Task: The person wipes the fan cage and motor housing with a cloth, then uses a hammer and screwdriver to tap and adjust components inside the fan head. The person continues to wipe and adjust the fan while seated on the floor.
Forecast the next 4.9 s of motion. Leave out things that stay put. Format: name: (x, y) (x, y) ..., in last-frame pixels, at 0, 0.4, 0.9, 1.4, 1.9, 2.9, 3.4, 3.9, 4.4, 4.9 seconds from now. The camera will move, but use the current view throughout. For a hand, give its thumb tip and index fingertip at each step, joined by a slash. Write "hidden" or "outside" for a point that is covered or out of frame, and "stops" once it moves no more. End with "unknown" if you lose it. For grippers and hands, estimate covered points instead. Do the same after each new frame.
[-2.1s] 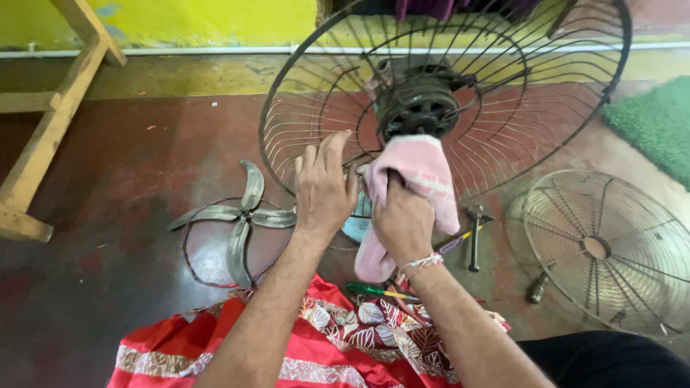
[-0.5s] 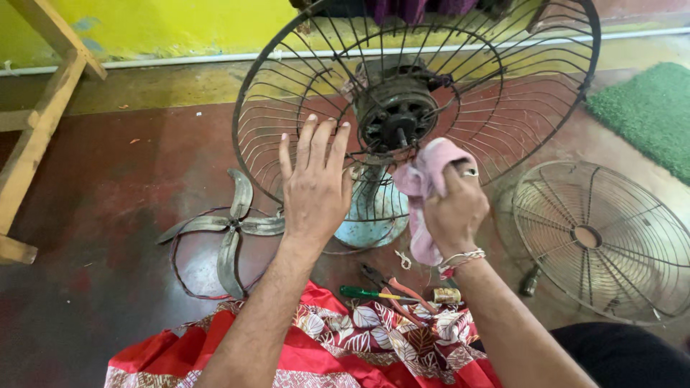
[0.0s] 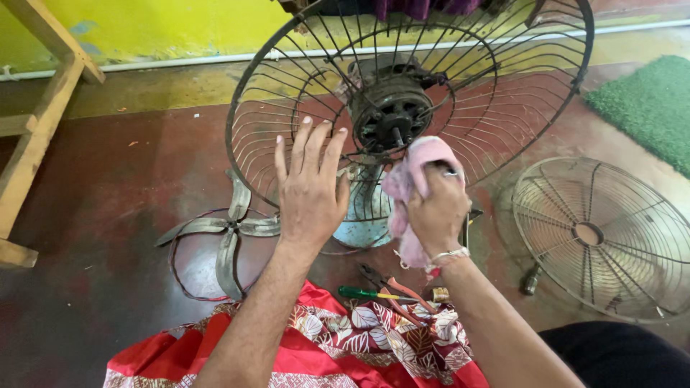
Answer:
pink cloth: (415, 181) (410, 169) (421, 141) (438, 154) (437, 172) (423, 148) (409, 142) (413, 150) (397, 178) (370, 202)
right hand: (417, 174)/(423, 162) (409, 175)/(410, 156) (412, 152)/(412, 132) (432, 161)/(441, 146) (428, 180)/(439, 177) (419, 166)/(418, 145) (417, 143)/(428, 134) (400, 174)/(394, 153) (446, 143)/(446, 146) (404, 127)/(421, 129)

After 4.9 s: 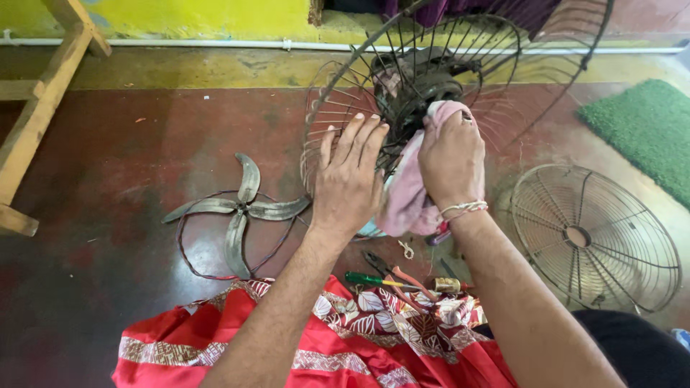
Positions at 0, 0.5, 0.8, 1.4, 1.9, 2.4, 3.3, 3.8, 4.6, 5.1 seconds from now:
pink cloth: (415, 178) (414, 179) (436, 190) (427, 178) (438, 199) (433, 231) (486, 242) stops
green and yellow screwdriver: (381, 281) (381, 281) (381, 281) (381, 281) (381, 281) (381, 281) (421, 253) (497, 155) (471, 144) (474, 145)
table fan with wire cage: (423, 97) (423, 94) (420, 95) (428, 102) (426, 105) (418, 133) (418, 133) (432, 100) (423, 98) (425, 99)
left hand: (376, 173)/(381, 126) (382, 174)/(381, 128) (383, 175)/(378, 125) (378, 175)/(375, 123) (377, 173)/(378, 125) (386, 248)/(388, 243) (421, 243)/(417, 228) (415, 137)/(400, 97) (411, 117)/(387, 57) (413, 119)/(387, 61)
right hand: (428, 119)/(443, 123) (449, 121)/(430, 133) (488, 140)/(457, 143) (426, 138)/(438, 128) (433, 182)/(448, 184) (446, 231)/(451, 227) (422, 223)/(416, 213) (487, 179)/(490, 140) (479, 164)/(470, 145) (479, 162)/(470, 143)

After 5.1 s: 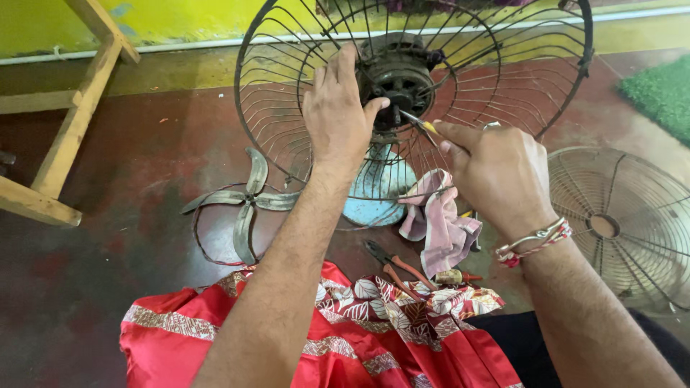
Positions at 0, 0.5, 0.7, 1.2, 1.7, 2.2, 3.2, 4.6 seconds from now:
green and yellow screwdriver: (431, 128) (418, 140) (430, 129) (437, 125) (440, 127) (424, 130) (410, 130) (410, 133)
left hand: (388, 105)/(351, 49) (400, 113)/(352, 48) (398, 125)/(345, 51) (394, 118)/(367, 105) (398, 119)/(400, 137) (403, 117)/(397, 131) (403, 122)/(405, 129) (400, 119)/(403, 134)
right hand: (443, 145)/(437, 127) (437, 154)/(426, 141) (441, 148)/(437, 133) (445, 143)/(441, 126) (447, 144)/(442, 127) (435, 145)/(429, 131) (434, 145)/(426, 127) (430, 155)/(426, 132)

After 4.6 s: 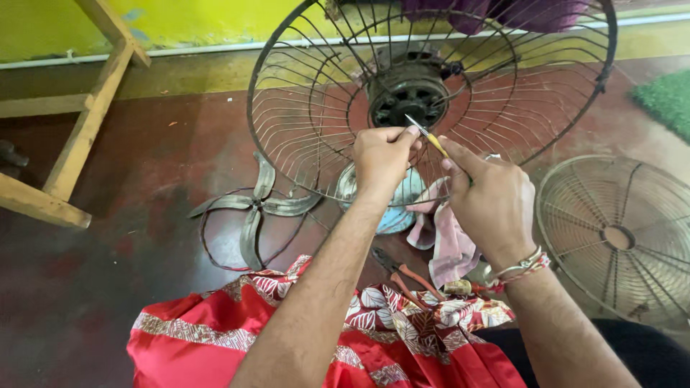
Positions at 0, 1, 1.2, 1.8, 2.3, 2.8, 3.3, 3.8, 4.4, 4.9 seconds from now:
green and yellow screwdriver: (434, 141) (443, 148) (436, 153) (440, 150) (442, 150) (436, 156) (437, 152) (439, 144) stops

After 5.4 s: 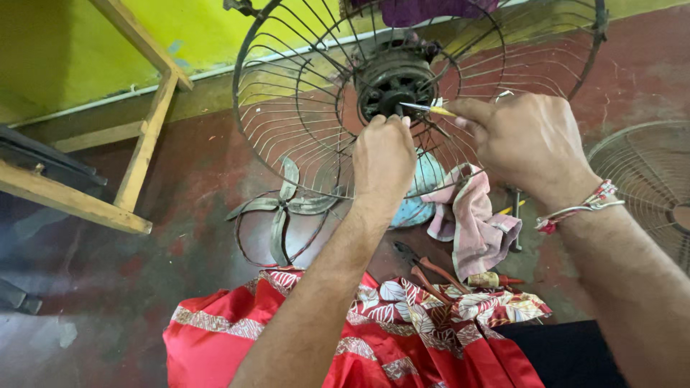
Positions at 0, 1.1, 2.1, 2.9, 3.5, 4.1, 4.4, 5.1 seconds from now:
green and yellow screwdriver: (441, 111) (447, 114) (427, 127) (430, 129) (422, 130) (413, 130) stops
left hand: (406, 119)/(399, 133) (404, 118)/(410, 126) (404, 117)/(408, 129) (399, 131)/(365, 54) (399, 130)/(360, 48) (395, 129)/(358, 49) stops
right hand: (468, 126)/(456, 110) (460, 130)/(457, 110) (449, 156)/(436, 126) (442, 148)/(438, 130) (431, 158)/(427, 141) (430, 152)/(426, 130) (431, 153)/(428, 128) (428, 158)/(425, 129)

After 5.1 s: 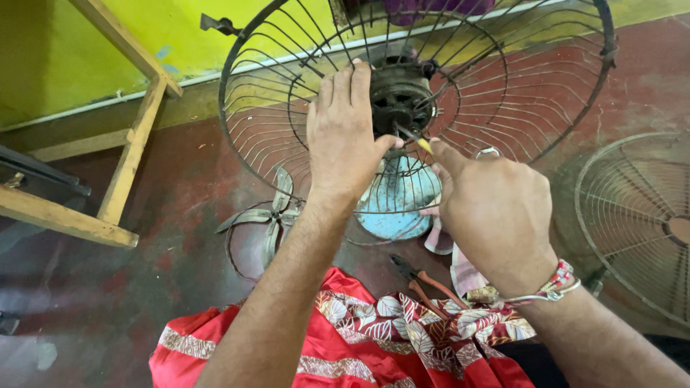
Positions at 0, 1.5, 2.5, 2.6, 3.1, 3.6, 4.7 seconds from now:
green and yellow screwdriver: (425, 144) (426, 143) (429, 139) (432, 138) (435, 138) (443, 147) (433, 148)
right hand: (441, 175)/(437, 144) (444, 172)/(438, 141) (442, 166)/(437, 140) (445, 164)/(439, 137) (449, 156)/(443, 134) (460, 157)/(448, 141) (446, 169)/(439, 149)

